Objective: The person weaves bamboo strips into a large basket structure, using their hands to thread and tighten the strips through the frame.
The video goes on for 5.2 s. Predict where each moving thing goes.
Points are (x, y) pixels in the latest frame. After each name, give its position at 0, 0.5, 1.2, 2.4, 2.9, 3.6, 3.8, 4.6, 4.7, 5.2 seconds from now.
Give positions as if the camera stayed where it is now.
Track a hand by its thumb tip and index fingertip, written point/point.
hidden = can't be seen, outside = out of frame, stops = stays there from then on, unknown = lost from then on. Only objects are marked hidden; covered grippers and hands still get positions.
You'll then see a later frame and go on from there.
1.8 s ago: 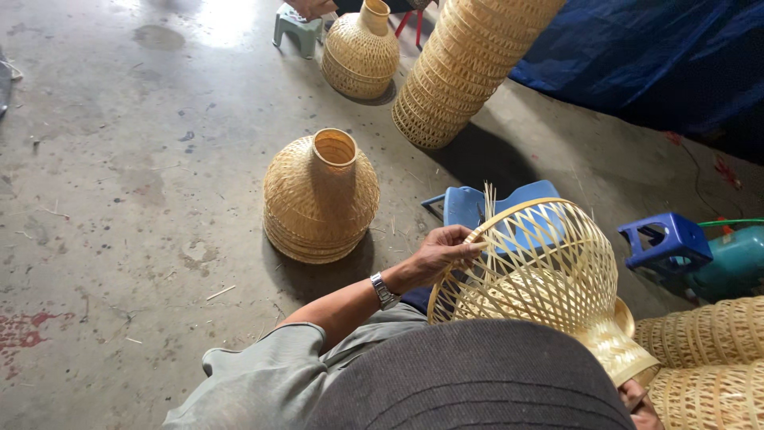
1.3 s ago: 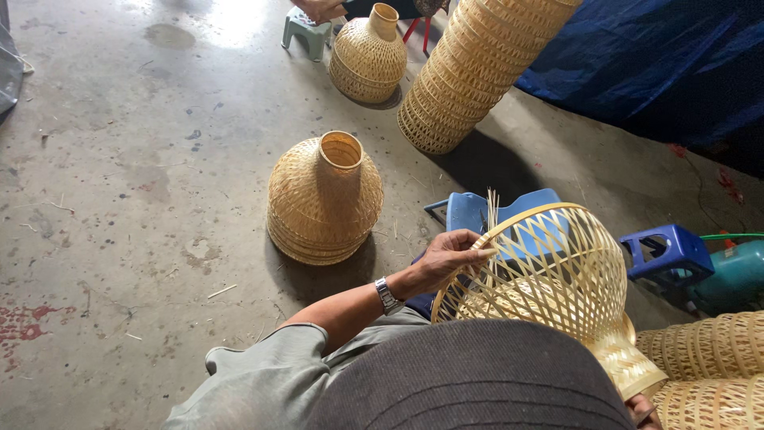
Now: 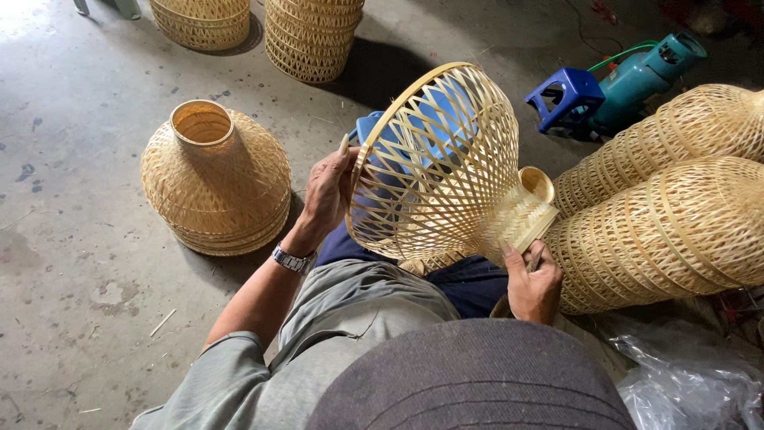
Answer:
wooden-handled knife: (523, 277) (521, 280) (519, 284) (522, 283) (519, 283) (516, 287) (517, 288) (514, 287) stops
left hand: (341, 154)/(365, 150) (365, 164)/(373, 152) (359, 163)/(371, 156) (365, 159)/(377, 156) (363, 157)/(379, 151) (363, 155)/(376, 146) (365, 151)/(376, 148) (364, 148)/(375, 143) (364, 148)/(373, 145) (355, 152)/(363, 149)
right hand: (508, 243)/(511, 257) (506, 247)/(511, 260) (503, 256)/(507, 266) (511, 255)/(523, 279) (502, 254)/(504, 266) (501, 261)/(507, 267) (501, 261)/(507, 269) (499, 261)/(505, 270) (496, 263)/(502, 269) (492, 264)/(497, 265)

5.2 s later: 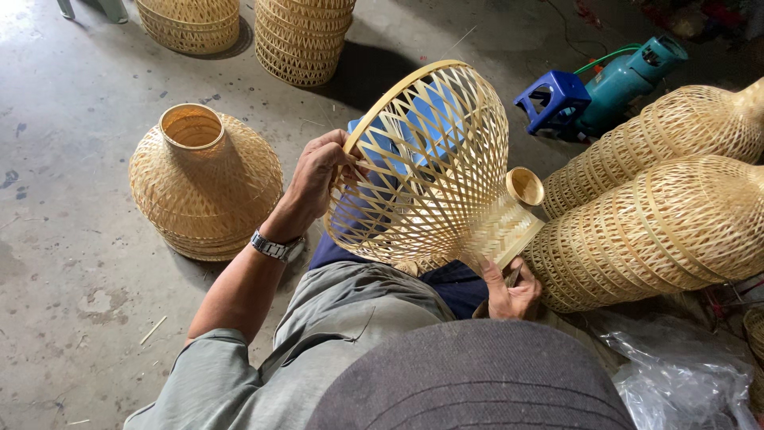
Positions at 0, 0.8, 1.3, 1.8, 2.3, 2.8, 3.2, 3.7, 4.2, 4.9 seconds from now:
open-weave bamboo basket: (432, 176) (448, 165) stops
left hand: (346, 155)/(354, 152) (358, 159)/(372, 149) (357, 159)/(363, 160) (353, 162)/(363, 162) (352, 162)/(361, 160) (364, 154)/(373, 147) (366, 149)/(371, 141) (367, 158)/(373, 145) (365, 159)/(370, 150) (369, 163)/(376, 142)
right hand: (486, 264)/(491, 264) (494, 256)/(502, 254) (488, 259)/(500, 260) (492, 258)/(521, 265) (484, 267)/(512, 269) (479, 263)/(509, 261) (485, 260)/(507, 259) (483, 266)/(517, 269) (482, 263)/(493, 266) (489, 266)/(513, 269)

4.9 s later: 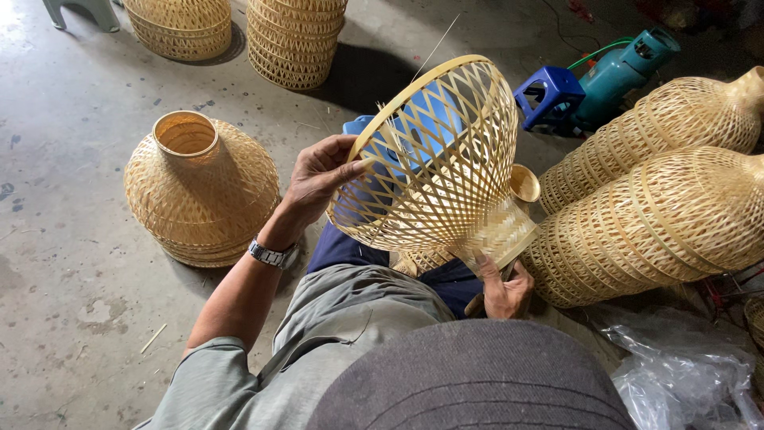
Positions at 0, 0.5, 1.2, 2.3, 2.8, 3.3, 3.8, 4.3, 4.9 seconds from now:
open-weave bamboo basket: (436, 167) (438, 170) (440, 190) (436, 186) stops
wooden-handled knife: (494, 285) (503, 283) (513, 292) stops
left hand: (361, 165)/(368, 144) (368, 167)/(374, 145) (362, 174)/(373, 169) (362, 165)/(375, 152) (366, 158)/(375, 146) (366, 162)/(377, 144) (365, 167)/(377, 149) (360, 178)/(379, 153) (371, 180)/(382, 152)
right hand: (485, 264)/(508, 266) (494, 258)/(523, 260) (497, 265)/(497, 263) (498, 257)/(499, 275) (497, 251)/(510, 283) (498, 253)/(508, 283) (499, 253)/(503, 276) (499, 258)/(499, 269) (497, 256)/(497, 274)

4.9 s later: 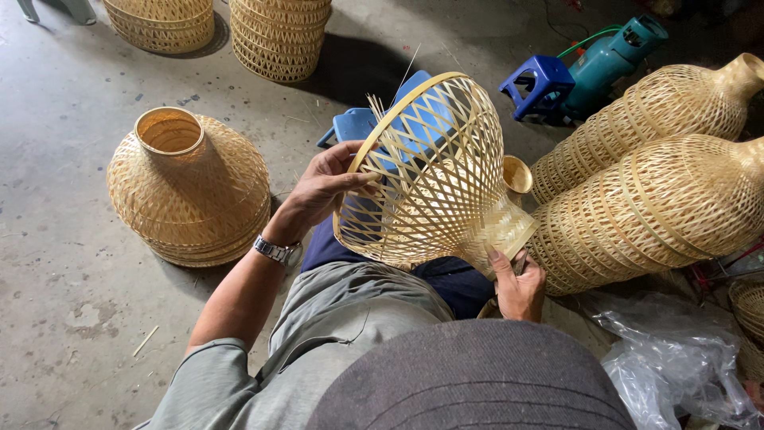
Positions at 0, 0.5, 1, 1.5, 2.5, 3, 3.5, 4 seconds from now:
left hand: (365, 174)/(376, 146) (361, 180)/(375, 148) (372, 191)/(385, 156) (349, 151)/(370, 145) (354, 160)/(358, 153) (352, 165)/(359, 158) (349, 136)/(356, 128) (318, 161)/(323, 164)
right hand: (494, 249)/(494, 267) (491, 248)/(495, 269) (491, 252)/(492, 255) (492, 251)/(499, 277) (487, 265)/(491, 266) (482, 265)/(486, 266) (486, 264)/(492, 276) (485, 257)/(490, 263)

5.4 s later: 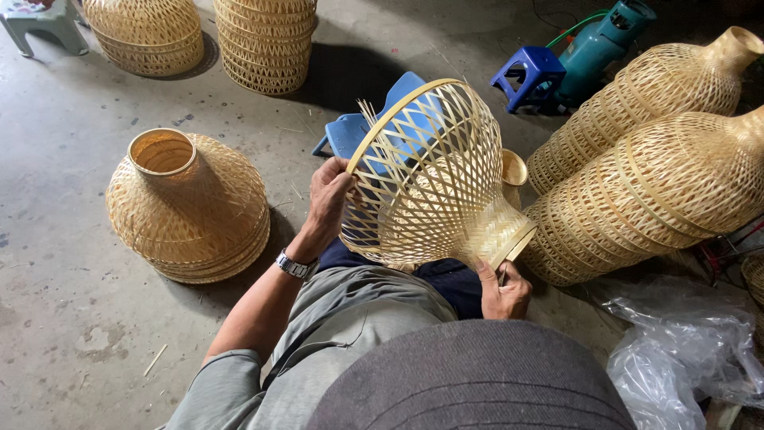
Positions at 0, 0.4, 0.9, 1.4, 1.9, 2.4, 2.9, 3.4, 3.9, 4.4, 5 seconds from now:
open-weave bamboo basket: (434, 183) (442, 178) (456, 173) (446, 181) (444, 182) (442, 175) (440, 167) (438, 165) (439, 166) (442, 163) (447, 164)
wooden-handled knife: (500, 281) (509, 284) (520, 280) (523, 279) (527, 267) (519, 277) (501, 282) (498, 283) (538, 279) (490, 281) (519, 257)
left hand: (353, 176)/(359, 171) (355, 183)/(362, 175) (364, 187)/(369, 174) (388, 209)/(376, 167) (381, 201)/(380, 182) (353, 174)/(343, 144) (352, 164)/(361, 158) (355, 173)/(358, 164) (356, 159)/(367, 152) (373, 160)/(387, 153) (378, 166)/(390, 158)
right hand: (481, 260)/(488, 280) (493, 258)/(503, 278) (505, 249)/(514, 272) (504, 250)/(521, 283) (502, 245)/(505, 257) (498, 251)/(502, 265) (498, 244)/(503, 269) (495, 246)/(498, 261) (547, 250)/(524, 262) (498, 270)/(488, 260) (419, 211)/(437, 158)

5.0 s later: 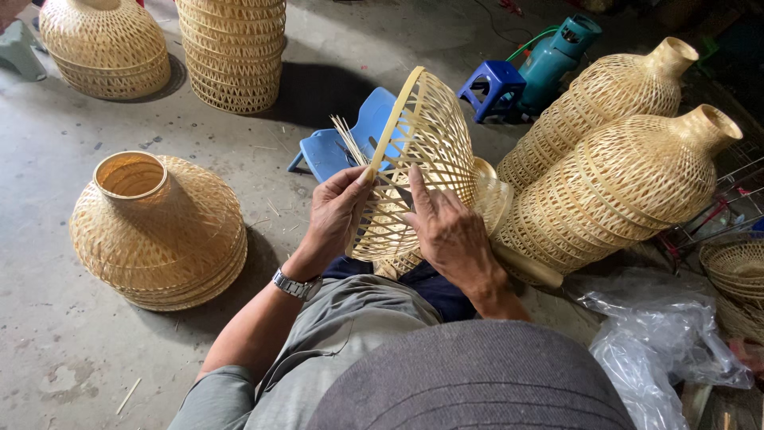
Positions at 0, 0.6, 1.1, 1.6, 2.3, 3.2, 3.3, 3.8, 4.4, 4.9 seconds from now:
open-weave bamboo basket: (427, 171) (433, 172) (432, 172) (425, 175) (417, 183) stops
wooden-handled knife: (501, 254) (483, 255) (484, 259) (477, 277) (501, 281) (498, 282) stops
left hand: (361, 176)/(372, 168) (366, 180)/(379, 171) (367, 182)/(380, 172) (353, 182)/(364, 172) (327, 180)/(339, 176) (342, 178)/(344, 169) (342, 179)/(344, 169) (340, 181)/(344, 170) (349, 172)/(353, 168) (348, 174)/(353, 166)
right hand: (404, 217)/(418, 166) (398, 214)/(385, 178) (396, 214)/(388, 176) (392, 232)/(380, 200) (507, 231)/(502, 254) (499, 232)/(495, 250) (499, 231)/(496, 252) (490, 240)/(491, 248) (484, 238)/(493, 255) (485, 238)/(488, 248)

